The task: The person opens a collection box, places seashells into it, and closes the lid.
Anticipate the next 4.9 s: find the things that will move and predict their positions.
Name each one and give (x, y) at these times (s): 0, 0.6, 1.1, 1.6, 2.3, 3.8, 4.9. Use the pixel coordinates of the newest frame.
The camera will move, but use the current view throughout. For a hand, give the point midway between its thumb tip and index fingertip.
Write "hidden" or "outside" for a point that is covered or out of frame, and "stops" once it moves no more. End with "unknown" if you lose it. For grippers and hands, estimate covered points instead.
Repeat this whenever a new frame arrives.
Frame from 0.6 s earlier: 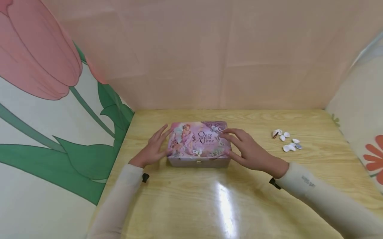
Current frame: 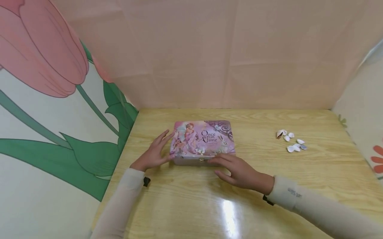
right hand: (219, 168) (215, 175) (212, 171) (211, 170) (209, 169) (208, 166) (208, 152)

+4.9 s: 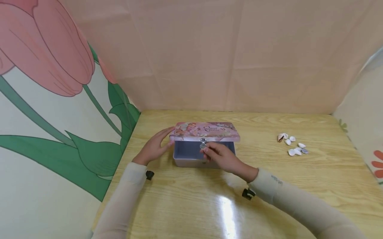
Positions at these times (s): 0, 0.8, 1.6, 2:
left hand: (181, 135) (181, 130) (181, 122) (179, 119)
right hand: (211, 153) (211, 147) (215, 139) (226, 135)

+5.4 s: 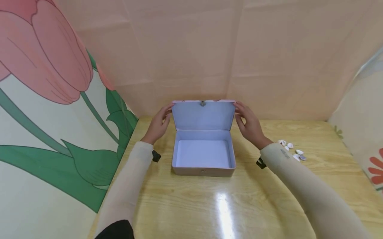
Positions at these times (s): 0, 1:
left hand: (179, 110) (183, 102)
right hand: (243, 111) (239, 104)

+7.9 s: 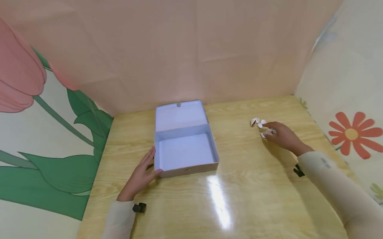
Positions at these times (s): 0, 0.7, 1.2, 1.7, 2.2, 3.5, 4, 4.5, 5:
white seashell: (263, 135) (263, 135) (263, 135) (263, 132) (250, 123) (195, 141) (195, 144) (204, 151) (204, 151)
right hand: (271, 130) (269, 134) (271, 135) (270, 133) (257, 124) (202, 141) (203, 144) (217, 132) (261, 117)

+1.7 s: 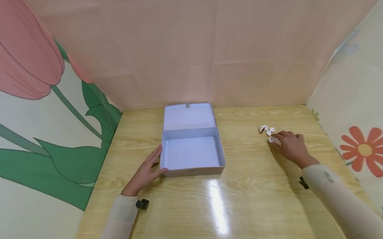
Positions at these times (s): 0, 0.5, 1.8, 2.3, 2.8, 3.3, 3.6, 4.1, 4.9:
white seashell: (272, 139) (259, 129) (203, 142) (203, 145) (211, 154) stops
right hand: (279, 141) (266, 130) (210, 143) (210, 147) (225, 135) (271, 124) (274, 130) (277, 134) (276, 135)

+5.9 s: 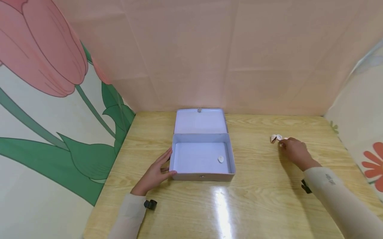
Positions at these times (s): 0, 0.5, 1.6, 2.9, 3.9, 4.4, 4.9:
small white seashell: (281, 144) (282, 145) (252, 127) (215, 143) (212, 159) (211, 167) (211, 167)
right hand: (287, 145) (289, 146) (258, 128) (219, 144) (218, 150) (239, 134) (268, 131)

